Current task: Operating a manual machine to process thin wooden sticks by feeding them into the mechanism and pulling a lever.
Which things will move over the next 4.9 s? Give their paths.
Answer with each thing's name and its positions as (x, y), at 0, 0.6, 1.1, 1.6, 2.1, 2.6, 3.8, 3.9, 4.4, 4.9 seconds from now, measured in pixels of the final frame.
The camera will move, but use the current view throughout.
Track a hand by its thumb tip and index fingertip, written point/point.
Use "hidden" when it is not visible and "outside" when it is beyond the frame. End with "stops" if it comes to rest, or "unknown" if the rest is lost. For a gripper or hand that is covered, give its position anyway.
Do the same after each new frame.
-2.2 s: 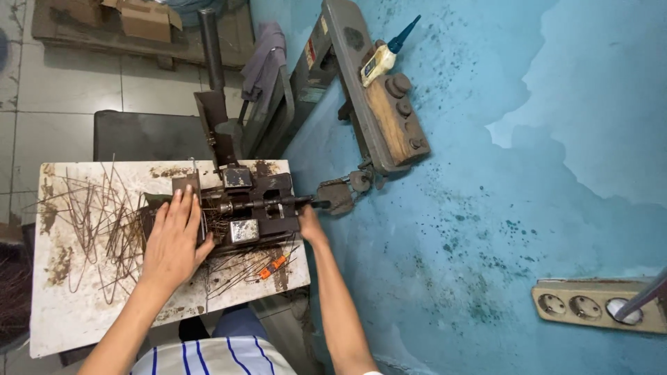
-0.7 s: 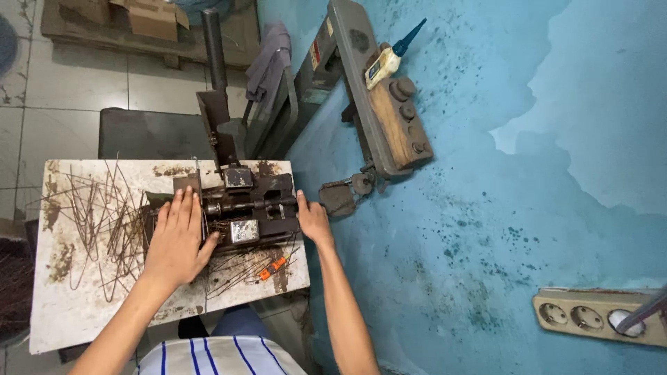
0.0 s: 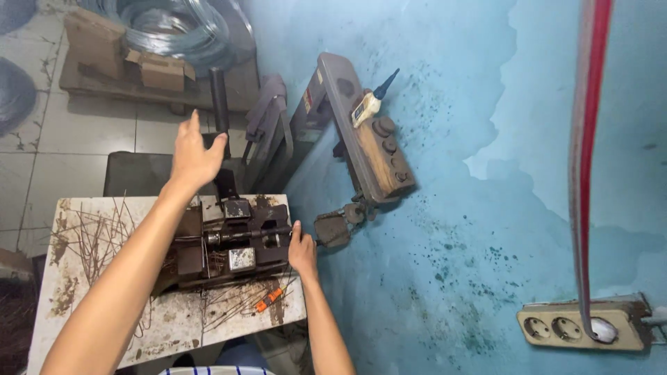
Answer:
dark metal lever with cylindrical handle: (220, 102) (220, 102) (221, 114) (251, 275) (251, 284) (248, 284) (244, 288) (241, 282) (249, 281) (247, 285)
black metal hand crank: (299, 233) (297, 236) (297, 237) (299, 236) (304, 238) (296, 255) (299, 266) (301, 262) (299, 201) (303, 266)
left hand: (224, 138)/(195, 115) (215, 100)/(185, 78) (214, 70)/(235, 100) (273, 302)/(271, 288) (271, 326)/(260, 313) (269, 329)/(255, 316) (266, 332)/(253, 318) (266, 331)/(253, 318) (272, 324)/(258, 314) (269, 329)/(255, 318)
right hand: (297, 221)/(292, 239) (294, 225)/(293, 235) (294, 235)/(295, 225) (294, 231)/(299, 226) (308, 221)/(302, 248) (300, 282)/(296, 267) (307, 295)/(305, 292) (319, 300)/(314, 295) (313, 180)/(308, 177) (310, 294)/(312, 294)

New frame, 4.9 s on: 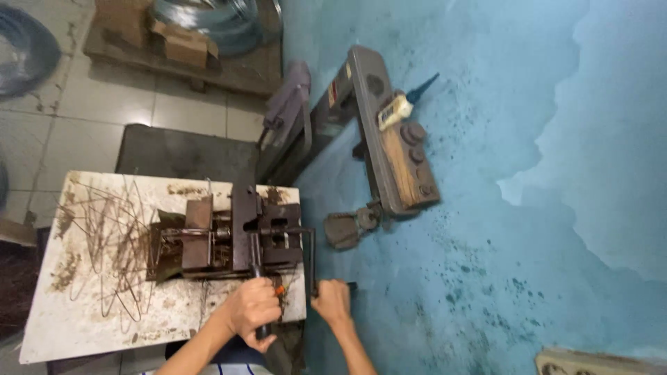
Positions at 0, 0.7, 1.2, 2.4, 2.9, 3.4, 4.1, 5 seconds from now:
black metal hand crank: (313, 262) (303, 211) (325, 261) (318, 263) (329, 213) (327, 206) (330, 209) (314, 234)
right hand: (317, 293)/(319, 292) (310, 195)/(306, 199) (346, 282)/(342, 282) (332, 294)/(327, 292) (352, 200)/(350, 197) (350, 191)/(348, 188) (346, 202)/(348, 189) (297, 268)/(305, 236)

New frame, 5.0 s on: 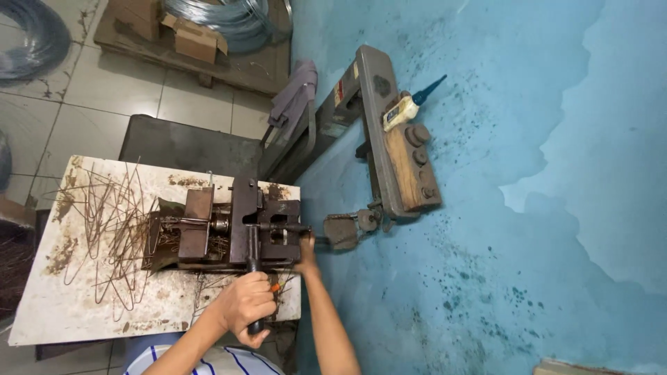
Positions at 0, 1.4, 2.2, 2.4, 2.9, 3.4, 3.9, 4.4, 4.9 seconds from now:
dark metal lever with cylindrical handle: (253, 277) (255, 87) (252, 81) stops
left hand: (269, 328)/(259, 314) (278, 66)/(274, 76) (219, 103)/(213, 90) (213, 143)/(209, 133) (219, 220)/(214, 193) (217, 218)/(217, 194) (221, 245)/(218, 194) (220, 242)/(206, 198) (217, 241)/(199, 198)
right hand: (291, 268)/(301, 237) (281, 263)/(296, 240) (279, 265)/(295, 240) (279, 264)/(295, 239) (296, 250)/(303, 238) (304, 239)/(314, 231) (307, 224)/(304, 224) (309, 235)/(305, 224) (308, 233)/(305, 230)

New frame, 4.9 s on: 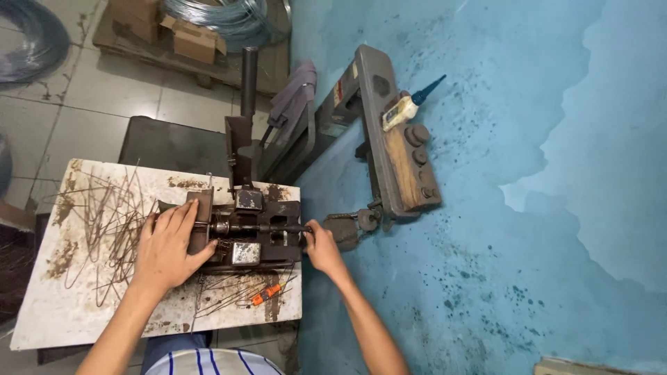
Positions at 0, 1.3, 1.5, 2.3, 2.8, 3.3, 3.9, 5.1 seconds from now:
thin bent wire-like stick: (199, 223) (215, 221) (217, 221) (211, 226) (188, 223) (124, 263) (106, 267) hidden
left hand: (215, 244)/(196, 202) (210, 235)/(208, 223) (210, 230)/(212, 223) (211, 235)/(205, 212) (207, 244)/(198, 226) (120, 259)/(106, 257) (111, 257)/(97, 254) (131, 280)/(135, 263)

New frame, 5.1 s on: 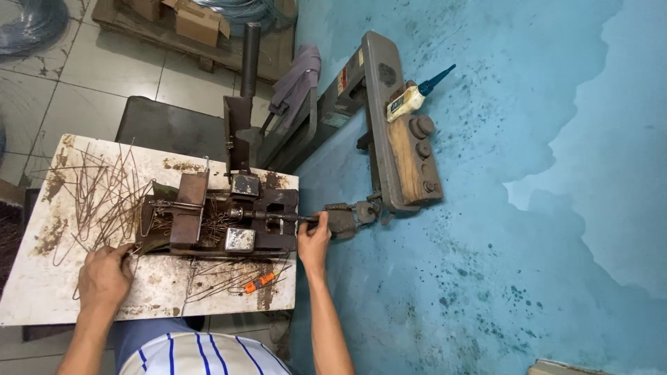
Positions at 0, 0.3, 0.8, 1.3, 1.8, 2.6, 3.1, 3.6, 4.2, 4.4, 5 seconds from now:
thin bent wire-like stick: hidden hidden hidden (104, 223) (83, 213) (192, 205) stops
left hand: (125, 261)/(129, 245) (124, 267)/(121, 244) (117, 260)/(121, 240) (100, 241)/(96, 228) (85, 229)/(50, 199) (191, 206)/(169, 181) (199, 218)/(181, 197) (192, 233)/(190, 204) (179, 221)/(170, 194) (184, 217)/(178, 202) (182, 213)/(177, 202)
right hand: (306, 222)/(310, 219) (306, 224)/(311, 220) (306, 223)/(311, 219) (306, 223)/(312, 218) (305, 224)/(312, 219) (216, 221)/(207, 191) (233, 217)/(209, 206) (243, 217)/(219, 204) (232, 225)/(213, 212) (223, 220)/(212, 210) (224, 224)/(206, 209)

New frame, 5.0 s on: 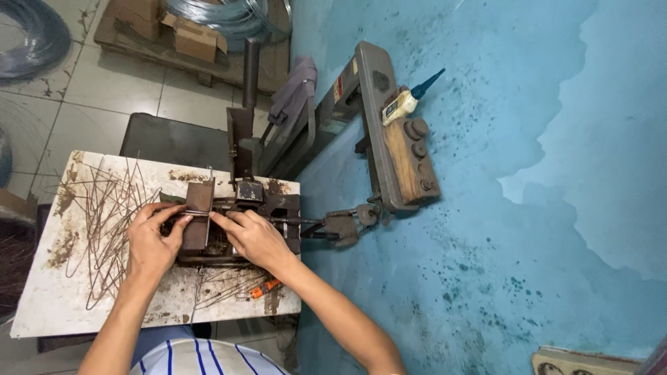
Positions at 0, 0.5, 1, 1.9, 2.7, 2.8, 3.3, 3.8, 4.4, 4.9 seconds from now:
thin bent wire-like stick: (195, 213) (195, 213) (198, 215) (196, 216) (215, 214) (216, 215) (205, 213) stops
left hand: (188, 220)/(183, 210) (188, 220)/(183, 211) (200, 244)/(207, 217) (186, 250)/(196, 230) (217, 238)/(207, 213) (224, 238)/(208, 212) (221, 252)/(218, 212) (218, 258)/(220, 217) stops
right hand: (229, 229)/(211, 214) (227, 228)/(215, 220) (228, 229)/(216, 218) (174, 232)/(209, 219) (194, 259)/(226, 227) (202, 263)/(226, 231) (315, 236)/(315, 227) (306, 234)/(323, 227) (307, 233)/(315, 234) (304, 236)/(309, 237)

